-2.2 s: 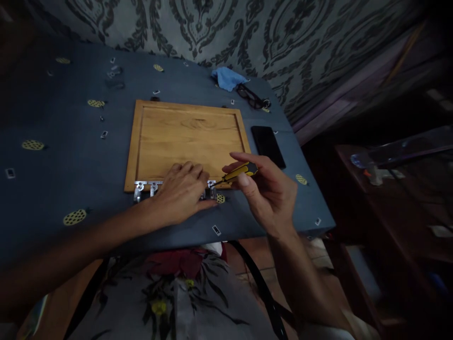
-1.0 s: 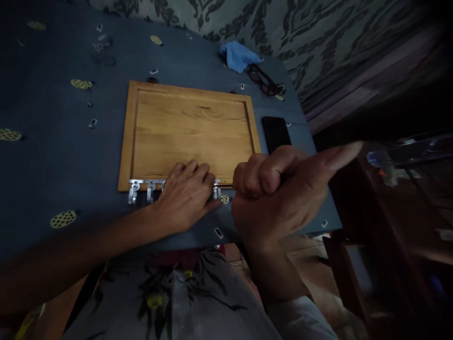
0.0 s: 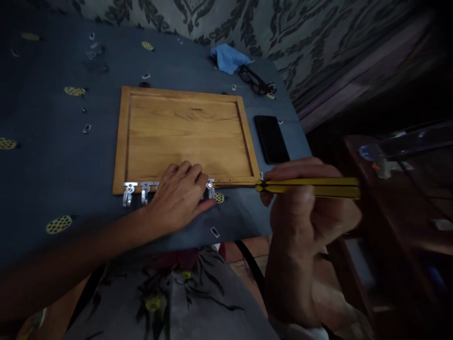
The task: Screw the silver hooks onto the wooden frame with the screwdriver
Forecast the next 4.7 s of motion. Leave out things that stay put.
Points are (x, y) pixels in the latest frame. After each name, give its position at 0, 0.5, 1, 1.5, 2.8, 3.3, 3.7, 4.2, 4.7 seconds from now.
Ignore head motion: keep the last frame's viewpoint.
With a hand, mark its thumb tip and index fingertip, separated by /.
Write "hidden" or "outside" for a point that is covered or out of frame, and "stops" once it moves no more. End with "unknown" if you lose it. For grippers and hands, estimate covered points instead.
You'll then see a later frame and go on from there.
yellow-handled screwdriver: (285, 186) (250, 182) (245, 178) (243, 178) (246, 178) (243, 178) (241, 179) (251, 180) (249, 180)
right hand: (287, 184)/(265, 182) (250, 178)/(241, 180) (232, 175)/(229, 174) (226, 178)/(228, 177) (232, 176)/(234, 176) (228, 179)/(228, 180) (226, 178)/(225, 181) (240, 178)/(238, 177) (237, 179)/(235, 179)

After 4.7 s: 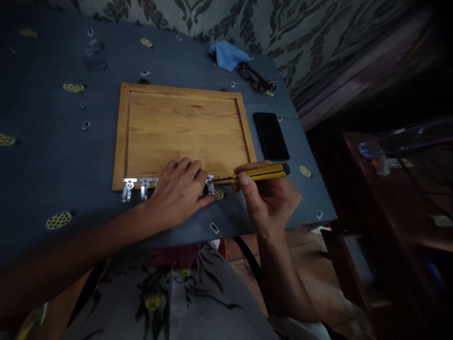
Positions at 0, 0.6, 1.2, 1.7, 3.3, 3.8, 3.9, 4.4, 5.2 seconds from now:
yellow-handled screwdriver: (248, 175) (247, 175) (242, 177) (279, 184) (242, 181) (267, 172) (256, 173) (247, 174) (243, 174)
right hand: (236, 174)/(234, 174) (234, 174)/(232, 177) (227, 174)/(230, 180) (258, 178)/(253, 185) (227, 178)/(228, 185) (250, 172)/(243, 170) (245, 172)/(242, 171) (234, 173)/(230, 170) (225, 172)/(230, 174)

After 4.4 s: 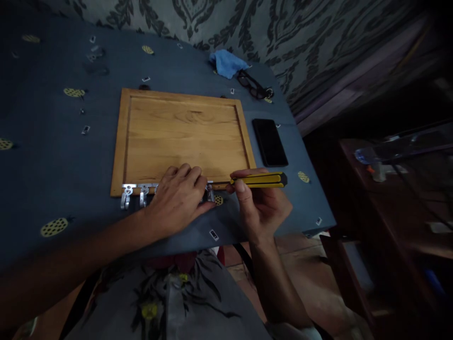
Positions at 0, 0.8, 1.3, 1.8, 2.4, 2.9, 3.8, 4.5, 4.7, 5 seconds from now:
yellow-handled screwdriver: (246, 181) (243, 181) (243, 178) (238, 179) (267, 179) (248, 185) (243, 188) (251, 188) (248, 188) (246, 186)
right hand: (234, 180)/(230, 178) (225, 179)/(230, 181) (237, 177)/(237, 172) (229, 177)/(228, 175) (271, 177)/(261, 174) (254, 180)/(246, 178) (230, 181)/(239, 185) (249, 184)/(251, 183) (248, 184)/(248, 182) (241, 183)/(240, 180)

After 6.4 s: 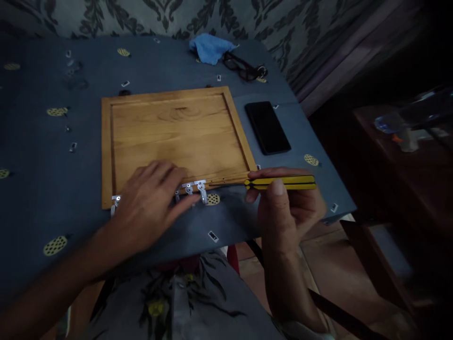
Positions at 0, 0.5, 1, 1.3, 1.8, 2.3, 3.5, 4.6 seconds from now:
yellow-handled screwdriver: (260, 183) (227, 170) (200, 160) (197, 159) (198, 154) (200, 147) (197, 148) (196, 148)
silver metal hook: (76, 83) (76, 83) (76, 83) (76, 83) (76, 83) hidden (73, 98) (120, 123)
left hand: (196, 193)/(186, 177) (68, 181)/(69, 173) (71, 188)/(81, 184) (78, 189)/(94, 188) (75, 100)/(66, 91) unknown
right hand: (272, 178)/(263, 175) (250, 159)/(232, 160) (209, 139)/(215, 138) (215, 145)/(216, 141) (210, 151)/(204, 149) (213, 147)/(212, 143) (214, 147)/(210, 145) (218, 144)/(214, 144)

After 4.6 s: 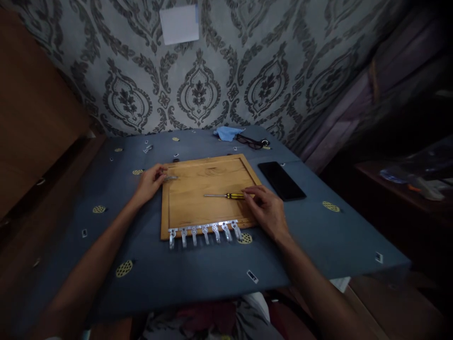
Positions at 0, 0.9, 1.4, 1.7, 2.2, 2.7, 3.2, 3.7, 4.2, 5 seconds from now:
yellow-handled screwdriver: (227, 195) (227, 195) (220, 184) stops
silver metal hook: (171, 178) (177, 184) (176, 182) (185, 190) (193, 199) (197, 203) (251, 214) (251, 226) stops
left hand: (169, 173)/(167, 171) (174, 181)/(172, 179) (176, 178)/(173, 174) (185, 184)/(184, 180) (190, 191)/(193, 188) (194, 194)/(197, 191) (200, 196)/(199, 192) (230, 223)/(228, 223) (241, 240)/(235, 225) (246, 242)/(238, 228)
right hand: (244, 193)/(240, 193) (240, 200)/(234, 194) (223, 194)/(216, 190) (210, 199)/(203, 187) (205, 201)/(201, 202) (203, 207)/(203, 210) (251, 218)/(256, 228) (250, 232)/(253, 243) stops

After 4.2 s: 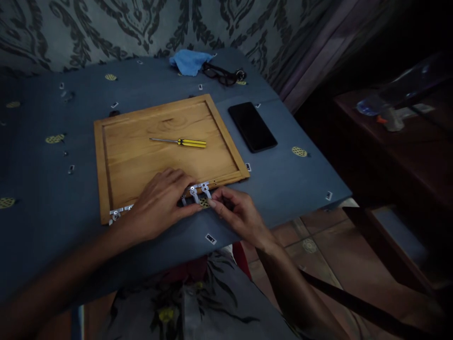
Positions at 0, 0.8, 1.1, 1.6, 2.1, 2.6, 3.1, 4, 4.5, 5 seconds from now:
right hand: (206, 199)/(213, 208) (205, 199)/(211, 208) (206, 198)/(211, 208) (209, 198)/(214, 211) (208, 198)/(213, 211) (208, 198)/(213, 211) (208, 197)/(213, 207) (219, 201)/(205, 195) stops

